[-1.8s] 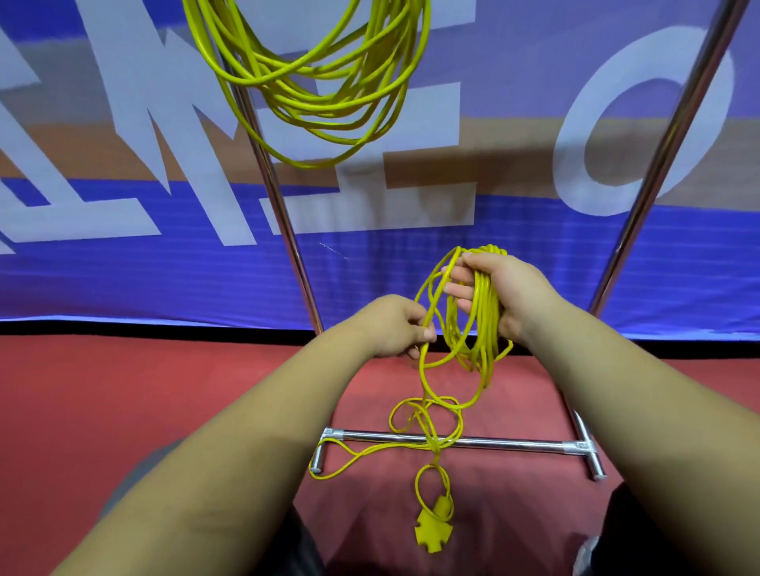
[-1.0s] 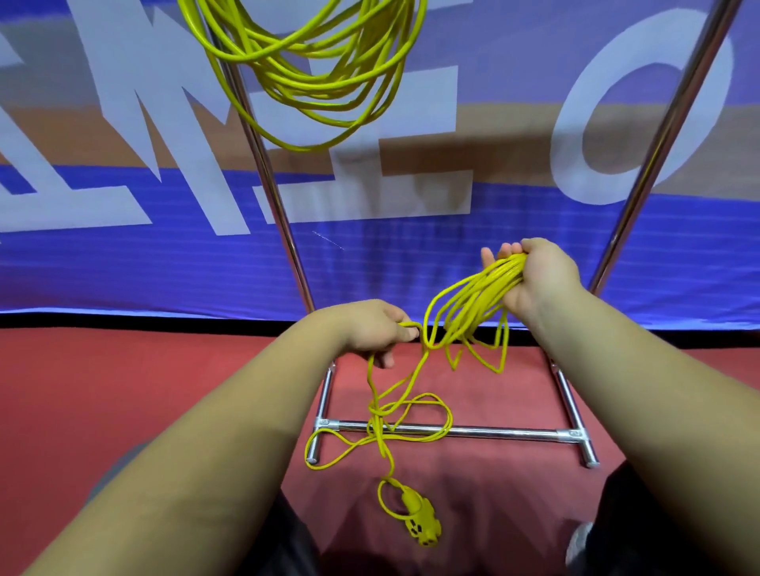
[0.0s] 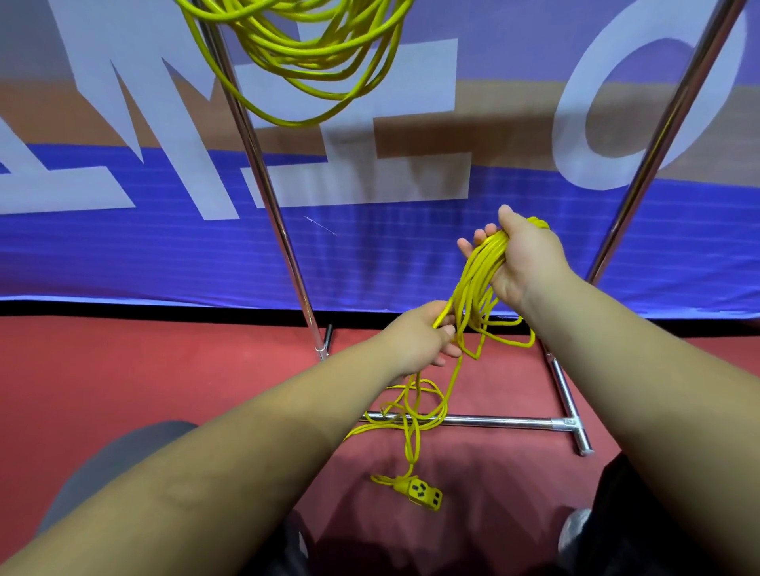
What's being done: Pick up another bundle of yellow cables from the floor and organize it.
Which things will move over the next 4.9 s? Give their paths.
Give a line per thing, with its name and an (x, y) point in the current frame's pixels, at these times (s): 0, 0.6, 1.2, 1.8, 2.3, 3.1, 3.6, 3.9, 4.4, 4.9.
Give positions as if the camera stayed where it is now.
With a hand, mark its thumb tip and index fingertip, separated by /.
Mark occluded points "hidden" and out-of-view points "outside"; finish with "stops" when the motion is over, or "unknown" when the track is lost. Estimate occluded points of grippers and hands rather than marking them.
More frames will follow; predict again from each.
yellow extension cord: (475, 287) (490, 305) (450, 320) (445, 323) (459, 309) (474, 308) (468, 318) (487, 314) (490, 321) (475, 314)
left hand: (449, 326)/(463, 311) (437, 301)/(448, 311) (396, 206)/(408, 204) (381, 237)/(394, 259) (435, 370)/(443, 351) (444, 377)/(433, 369) (406, 401)/(406, 407) (362, 339)/(360, 346) (355, 196)/(363, 187) (362, 345)/(380, 350)
right hand: (496, 212)/(489, 223) (486, 232)/(487, 244) (427, 276)/(419, 285) (421, 272)/(416, 281) (442, 237)/(442, 249) (464, 228)/(454, 245) (466, 231)/(459, 246) (482, 225)/(476, 239) (478, 242)/(473, 251) (465, 256)/(459, 254)

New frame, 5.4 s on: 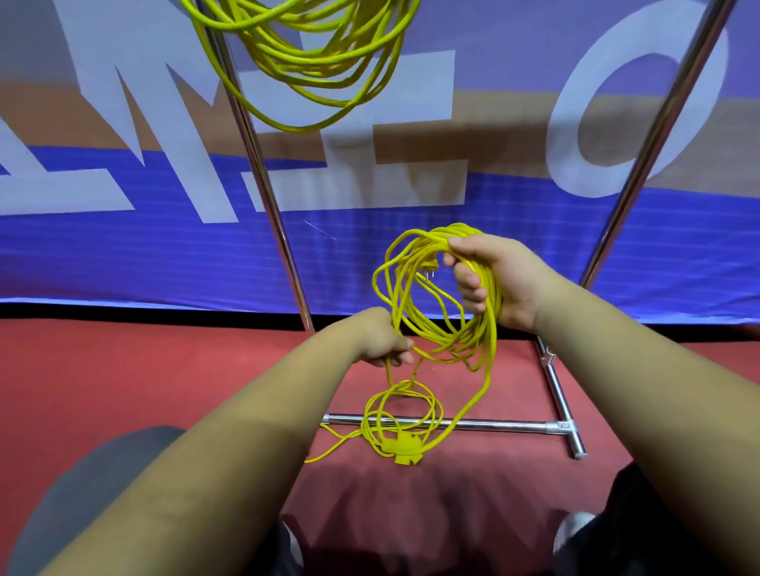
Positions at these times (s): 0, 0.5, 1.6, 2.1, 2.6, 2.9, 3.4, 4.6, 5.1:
yellow extension cord: (449, 323) (477, 315) (464, 335) (477, 322) (504, 344) (475, 343) (447, 347) (434, 348) (424, 342)
left hand: (410, 343)/(406, 351) (373, 245)/(371, 247) (413, 300)/(382, 290) (415, 322)/(403, 335) (407, 206)/(428, 205) (406, 189)/(431, 188) (345, 273)/(317, 278) (370, 163)/(384, 170) (380, 178)/(392, 183)
right hand: (447, 243)/(447, 265) (460, 231)/(454, 261) (436, 247)/(437, 266) (460, 237)/(457, 251) (469, 277)/(474, 283) (441, 295)/(438, 288) (415, 275)/(424, 284) (397, 315)/(394, 311) (389, 302)/(393, 297)

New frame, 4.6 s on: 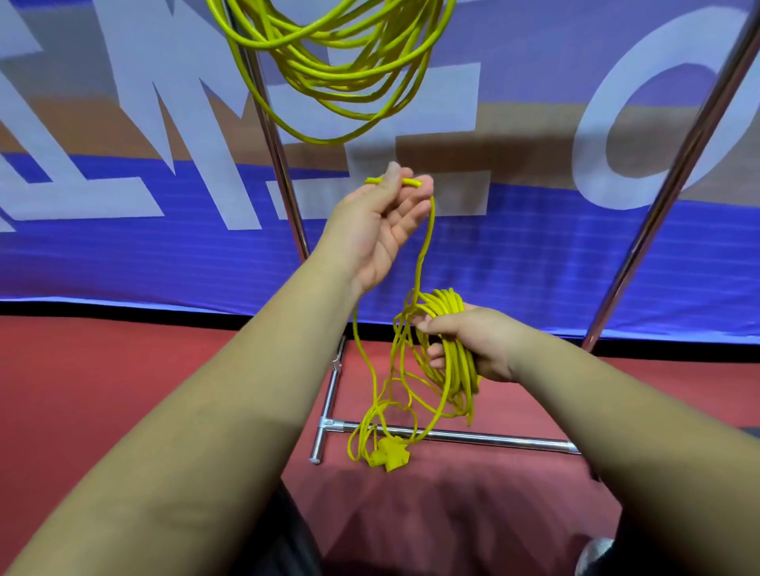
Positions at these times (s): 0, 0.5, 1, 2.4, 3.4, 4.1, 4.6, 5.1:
yellow extension cord: (454, 362) (444, 356) (441, 358) (467, 372) (458, 354) (460, 341) (478, 328) (477, 353)
left hand: (394, 175)/(408, 182) (403, 190)/(415, 195) (383, 253)/(389, 254) (369, 191)/(384, 187) (415, 236)/(422, 237) (379, 249)/(390, 249) (437, 304)/(440, 308) (403, 218)/(412, 219)
right hand: (416, 327)/(414, 322) (408, 313)/(412, 308) (420, 309)/(419, 317) (435, 340)/(432, 339) (421, 311)/(430, 310) (440, 293)/(438, 296) (457, 269)/(454, 271) (445, 311)/(447, 312)

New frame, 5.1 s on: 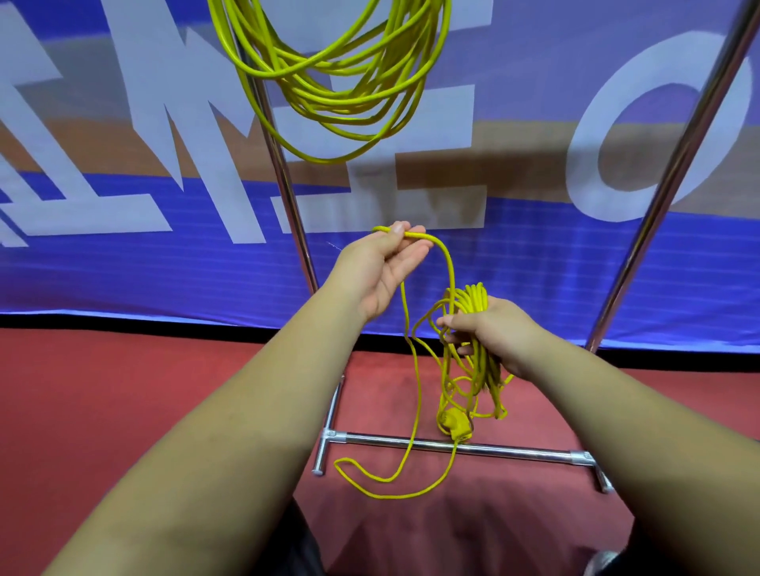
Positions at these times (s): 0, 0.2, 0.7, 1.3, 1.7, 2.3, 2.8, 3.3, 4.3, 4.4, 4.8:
yellow extension cord: (475, 362) (471, 353) (475, 336) (471, 363) (466, 353) (472, 339) (466, 349) (480, 348) (466, 343) (464, 337) (472, 304)
left hand: (401, 232)/(411, 233) (396, 237)/(409, 241) (437, 314)/(439, 312) (402, 209)/(409, 215) (417, 337)/(427, 332) (440, 359)/(439, 345) (434, 306)/(433, 301) (391, 247)/(403, 247) (357, 338)/(352, 353) (364, 350)/(355, 362) (450, 448)/(461, 426)
right hand: (443, 321)/(445, 322) (450, 303)/(448, 304) (466, 273)/(459, 279) (444, 326)/(444, 331) (446, 307)/(444, 309) (458, 279)/(448, 281) (438, 306)/(456, 315) (478, 316)/(479, 319) (461, 265)/(457, 285) (466, 253)/(459, 273) (493, 227)/(480, 233)

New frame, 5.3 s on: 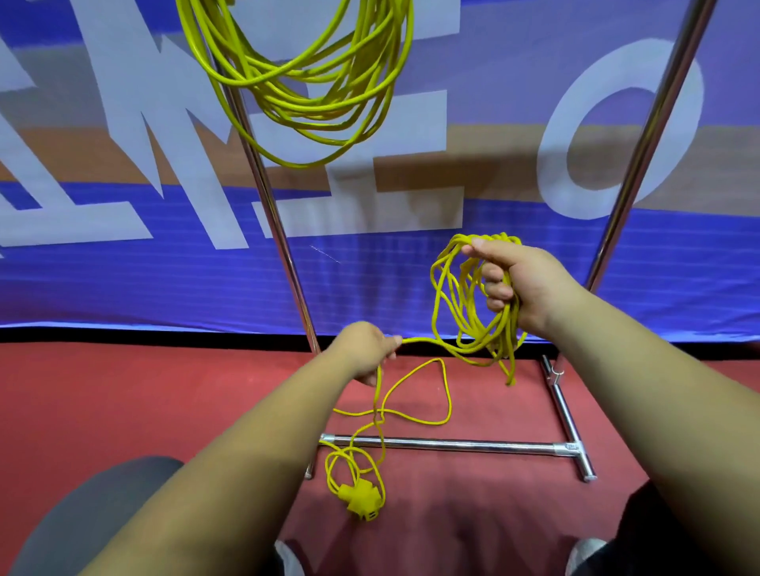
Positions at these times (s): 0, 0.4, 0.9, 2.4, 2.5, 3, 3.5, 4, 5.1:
yellow extension cord: (477, 311) (463, 336) (450, 352) (475, 317) (474, 317) (461, 323) (491, 346) (494, 333) (521, 336)
left hand: (400, 337)/(390, 360) (417, 293)/(421, 292) (401, 271)/(407, 276) (499, 386)/(487, 351) (494, 378)/(479, 359) (480, 397)/(468, 365) (491, 443)/(485, 430) (476, 404)/(473, 418) (394, 323)/(385, 325)
right hand: (474, 243)/(464, 254) (447, 284)/(467, 297) (429, 311)/(421, 310) (471, 243)/(472, 253) (464, 247)/(468, 259) (451, 279)/(454, 279) (471, 286)/(477, 289) (470, 266)/(481, 278) (487, 277)/(505, 290)

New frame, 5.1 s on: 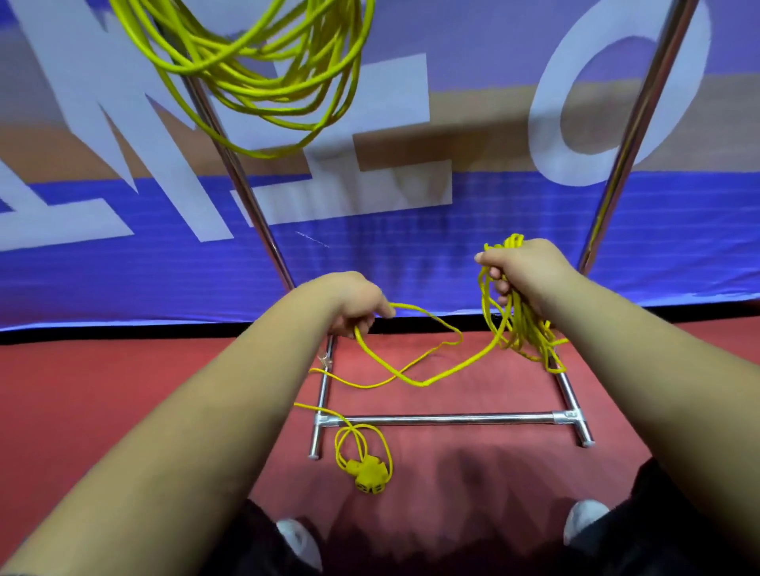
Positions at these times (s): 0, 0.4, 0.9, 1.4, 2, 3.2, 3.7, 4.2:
yellow extension cord: (513, 318) (472, 328) (457, 324) (418, 339) (424, 330) (431, 330) (440, 342) (431, 304)
left hand: (384, 312)/(375, 315) (378, 306)/(372, 325) (387, 295)/(389, 312) (372, 263)/(374, 276) (361, 277)/(377, 252) (408, 301)/(382, 257) (411, 311)/(420, 298) (396, 251)/(403, 251)
right hand: (477, 259)/(496, 272) (447, 278)/(460, 294) (436, 277)/(438, 288) (406, 281)/(404, 300) (408, 268)/(414, 284) (408, 270)/(416, 281) (422, 293)/(449, 294) (420, 285)/(418, 277)

